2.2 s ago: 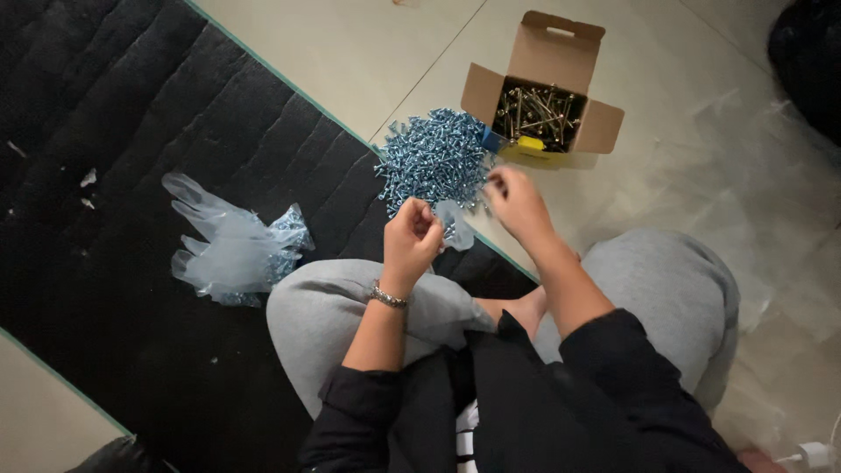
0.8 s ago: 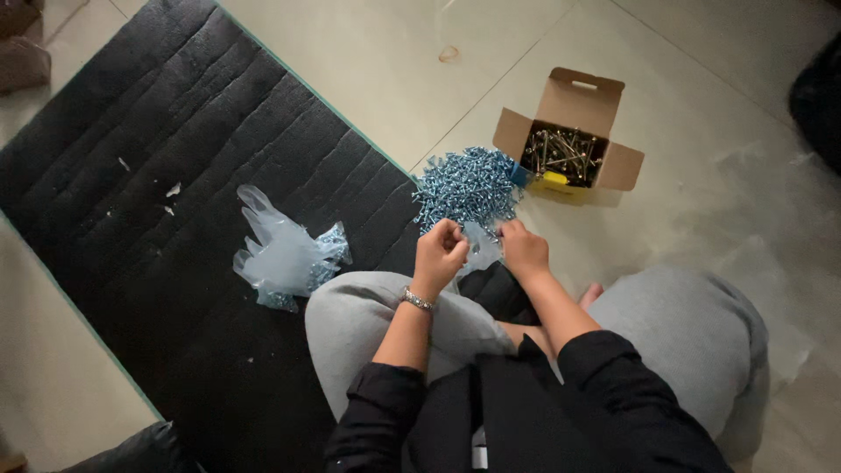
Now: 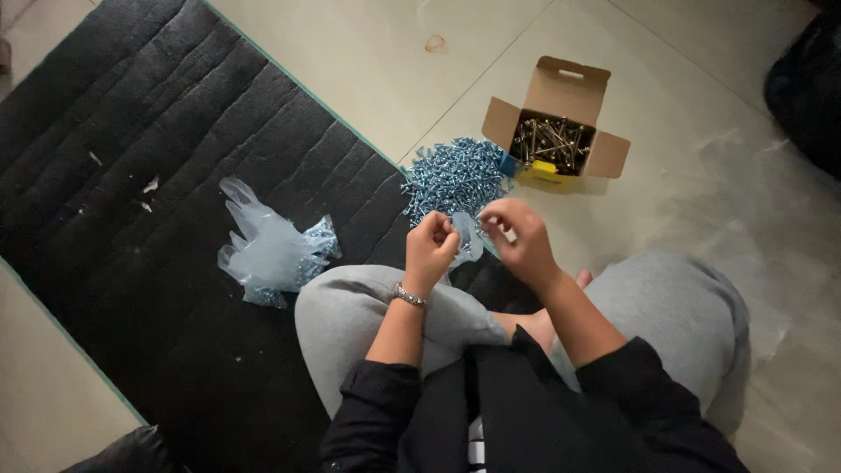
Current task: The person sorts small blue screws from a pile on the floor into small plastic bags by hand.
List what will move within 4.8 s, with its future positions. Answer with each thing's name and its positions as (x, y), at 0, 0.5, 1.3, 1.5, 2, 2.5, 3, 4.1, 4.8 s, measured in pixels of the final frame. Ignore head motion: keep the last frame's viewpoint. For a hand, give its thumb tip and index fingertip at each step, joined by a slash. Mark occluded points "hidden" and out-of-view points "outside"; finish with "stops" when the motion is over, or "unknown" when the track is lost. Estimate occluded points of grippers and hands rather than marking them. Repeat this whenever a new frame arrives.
right hand: (481, 221)/(478, 218) (491, 247)/(496, 241) (486, 234)/(484, 232) (487, 218)/(484, 212) (487, 232)/(484, 217) (491, 196)/(493, 189) (490, 212)/(488, 197) (474, 218)/(472, 205) (491, 217)/(487, 199)

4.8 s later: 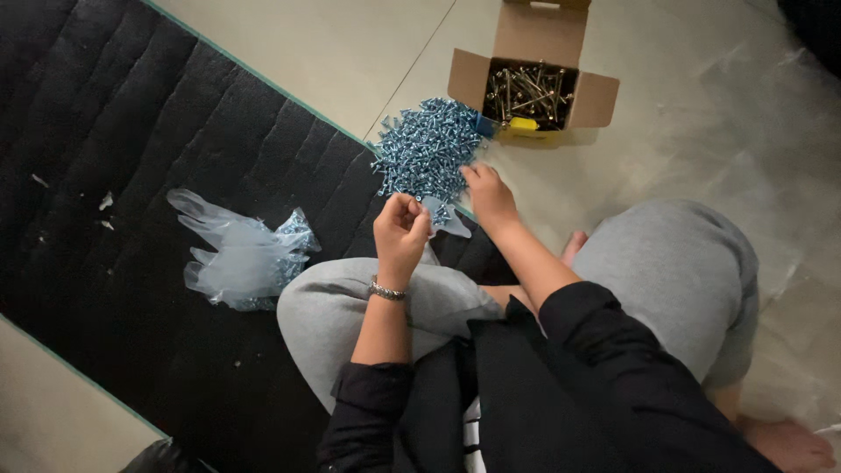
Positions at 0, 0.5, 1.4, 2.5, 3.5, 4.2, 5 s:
left hand: (425, 212)/(418, 215) (425, 211)/(417, 213) (421, 211)/(415, 213) (425, 211)/(417, 215) (422, 220)/(420, 222) (426, 221)/(443, 209) (422, 225)/(431, 207)
right hand: (470, 187)/(464, 168) (483, 165)/(483, 157) (473, 222)/(477, 181) (447, 213)/(442, 205) (480, 184)/(481, 175) (459, 165)/(460, 155) (464, 204)/(460, 184)

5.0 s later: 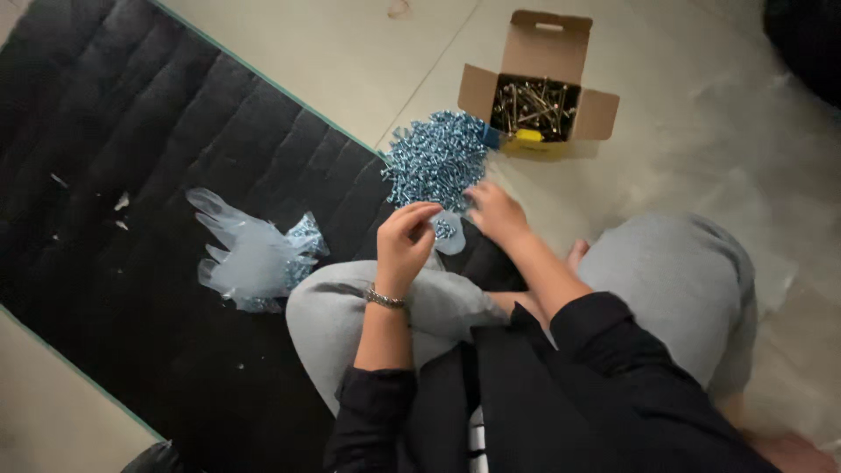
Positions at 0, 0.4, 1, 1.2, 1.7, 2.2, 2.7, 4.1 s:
left hand: (431, 226)/(441, 208) (441, 241)/(429, 217) (434, 245)/(428, 223) (429, 238)/(431, 222) (429, 233)/(429, 217) (428, 230)/(426, 213) (425, 233)/(423, 217) (423, 233)/(421, 218)
right hand: (469, 212)/(466, 192) (470, 207)/(465, 198) (480, 185)/(473, 177) (482, 178)/(479, 171) (468, 191)/(459, 189) (449, 210)/(443, 206) (464, 204)/(452, 192) (448, 214)/(431, 202)

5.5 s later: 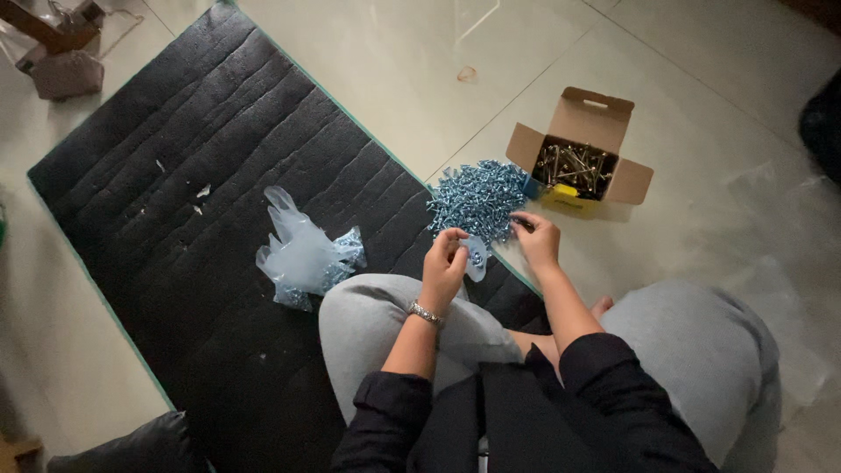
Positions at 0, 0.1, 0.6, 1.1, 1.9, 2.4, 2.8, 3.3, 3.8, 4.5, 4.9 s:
small clear plastic bag with blue screws: (474, 258) (475, 258) (491, 269) (479, 280) (475, 273) (475, 277) (477, 280) (470, 283) (472, 280) (478, 267) (477, 266)
left hand: (463, 249)/(466, 238) (463, 249)/(466, 239) (476, 266)/(482, 252) (469, 260)/(474, 248) (462, 256)/(464, 240) (463, 259)/(468, 241) (470, 271)/(468, 243) (457, 277)/(461, 246) (465, 277)/(471, 248) (464, 267)/(469, 249) (467, 264)/(471, 246)
right hand: (510, 228)/(508, 217) (513, 226)/(509, 216) (518, 234)/(513, 220) (517, 223)/(518, 216) (506, 222)/(503, 212) (518, 248)/(520, 240) (505, 241)/(504, 235) (461, 263)/(457, 256) (479, 273)/(477, 275) (512, 236)/(503, 224) (522, 223)/(521, 211)

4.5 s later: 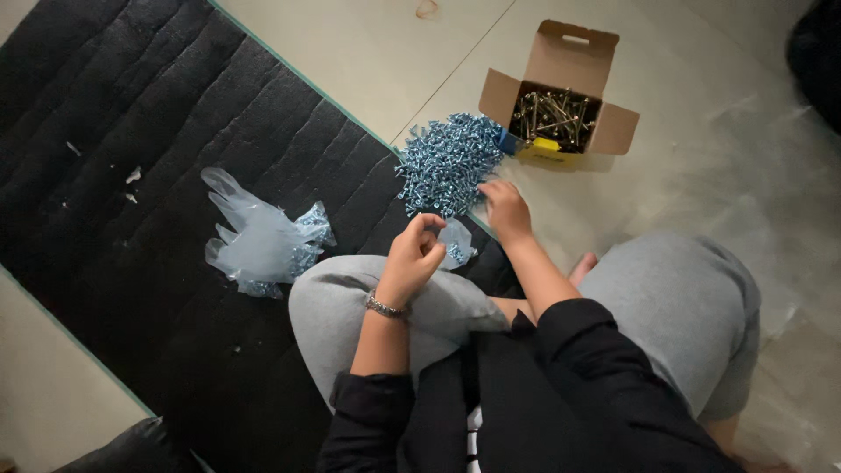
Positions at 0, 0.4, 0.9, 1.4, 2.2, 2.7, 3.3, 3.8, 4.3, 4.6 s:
right hand: (488, 198)/(478, 186) (499, 184)/(496, 171) (493, 190)/(490, 178) (450, 247)/(441, 230) (478, 210)/(471, 201) (486, 195)/(483, 189) (461, 237)/(437, 235) (478, 193)/(475, 182) (489, 203)/(486, 195) (483, 207)/(479, 194)

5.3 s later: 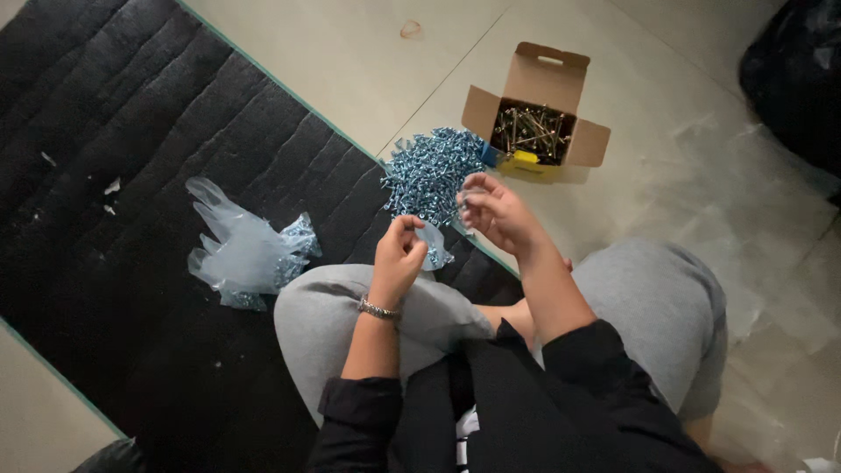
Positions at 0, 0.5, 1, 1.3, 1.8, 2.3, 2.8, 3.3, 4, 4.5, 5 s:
right hand: (465, 198)/(464, 184) (457, 217)/(448, 206) (467, 221)/(472, 217) (466, 223)/(468, 218) (435, 242)/(438, 239) (445, 219)/(445, 205) (461, 220)/(453, 209) (471, 220)/(467, 209) (481, 191)/(480, 187) (446, 242)/(423, 236) (435, 239)/(415, 235)

